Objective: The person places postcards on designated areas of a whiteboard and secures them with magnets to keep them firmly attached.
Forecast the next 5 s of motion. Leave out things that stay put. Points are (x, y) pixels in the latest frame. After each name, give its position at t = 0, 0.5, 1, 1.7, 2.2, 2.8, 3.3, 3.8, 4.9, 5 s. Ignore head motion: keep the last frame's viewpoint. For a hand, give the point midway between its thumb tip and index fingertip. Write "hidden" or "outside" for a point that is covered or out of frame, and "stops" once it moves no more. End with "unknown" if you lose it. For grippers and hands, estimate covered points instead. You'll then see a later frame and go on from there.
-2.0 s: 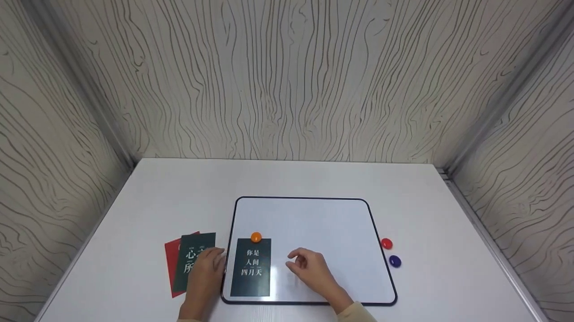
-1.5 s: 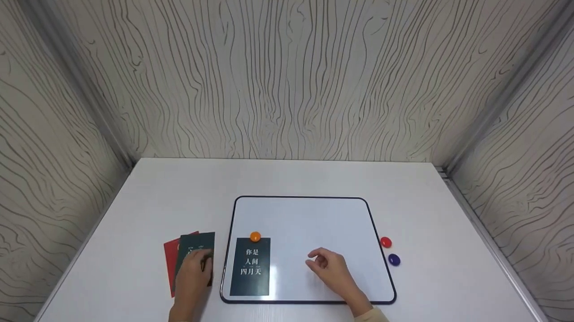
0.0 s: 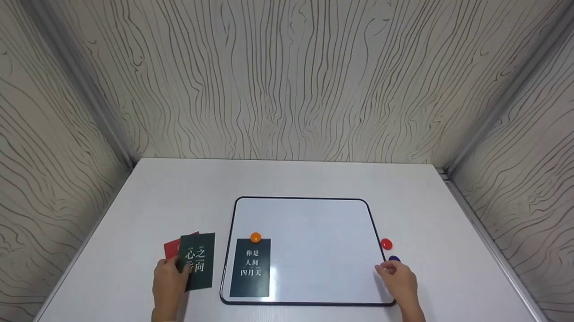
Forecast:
dark green postcard with four large characters (心之所向): (196, 260) (196, 260) (196, 260) (195, 261) (194, 260) (194, 259) (194, 258) (199, 255) (223, 250) (225, 250)
left hand: (188, 269) (190, 269) (190, 269) (190, 272) (192, 273) (185, 267) (184, 265) (189, 264) (214, 259) (215, 259)
right hand: (385, 274) (395, 282) (397, 286) stops

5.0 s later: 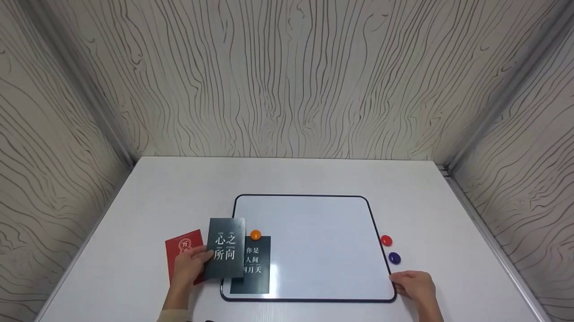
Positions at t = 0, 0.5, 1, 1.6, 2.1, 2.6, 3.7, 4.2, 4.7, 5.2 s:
dark green postcard with four large characters (心之所向): (225, 247) (237, 249) (245, 252) (256, 253) (269, 256) (277, 258) (292, 261) (295, 260) (299, 261) (299, 263)
left hand: (215, 256) (228, 258) (238, 260) (248, 262) (262, 264) (271, 266) (285, 267) (288, 268) (292, 268) (293, 270)

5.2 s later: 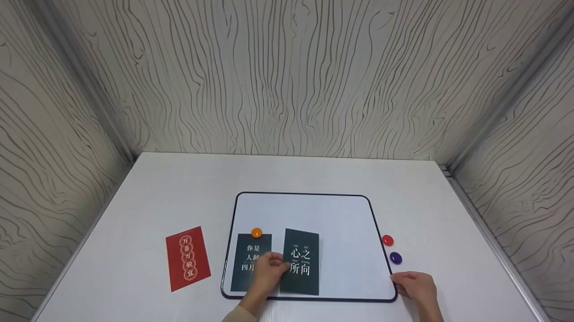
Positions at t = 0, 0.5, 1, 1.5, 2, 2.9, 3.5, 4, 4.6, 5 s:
left hand: (294, 269) (294, 269) (295, 271) (297, 272) (296, 273) (297, 269) (297, 267) (306, 277) (306, 283) (305, 283)

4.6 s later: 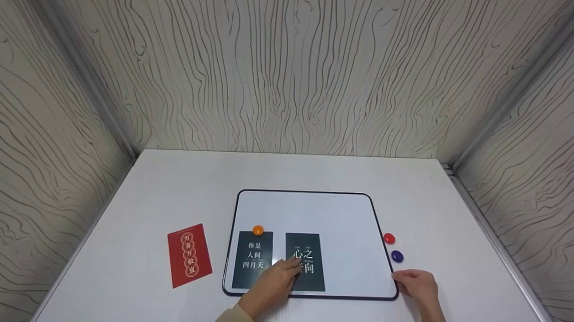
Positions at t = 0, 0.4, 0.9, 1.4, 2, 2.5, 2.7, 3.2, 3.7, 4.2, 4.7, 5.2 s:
right hand: (401, 282) (404, 280) (409, 274) (412, 267) (408, 265) (406, 265) (405, 264) (405, 264) (406, 264) (406, 262) (402, 259) (396, 258)

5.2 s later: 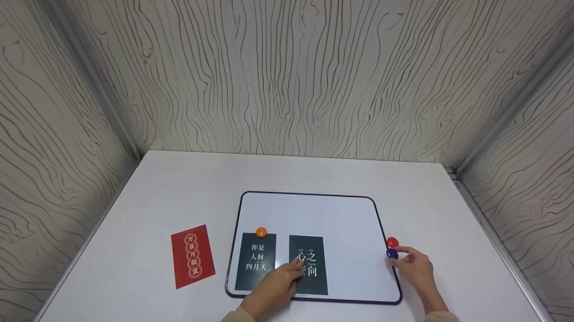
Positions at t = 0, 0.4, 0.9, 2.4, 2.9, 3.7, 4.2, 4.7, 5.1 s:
round blue magnet: (392, 254) (385, 254) (380, 254) (358, 250) (354, 250) (345, 248) (338, 246) (333, 245) (330, 244)
right hand: (399, 262) (392, 262) (387, 262) (365, 259) (361, 259) (351, 256) (344, 254) (339, 254) (336, 253)

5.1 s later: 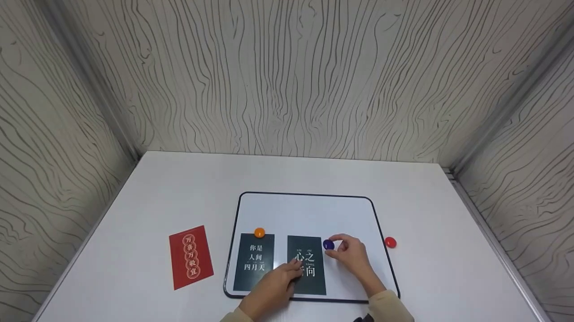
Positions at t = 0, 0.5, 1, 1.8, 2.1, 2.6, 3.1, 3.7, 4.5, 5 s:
round blue magnet: (328, 244) (324, 243) (318, 239) (310, 239) (308, 239) (307, 237) stops
right hand: (334, 253) (330, 251) (324, 248) (316, 247) (314, 247) (314, 246) stops

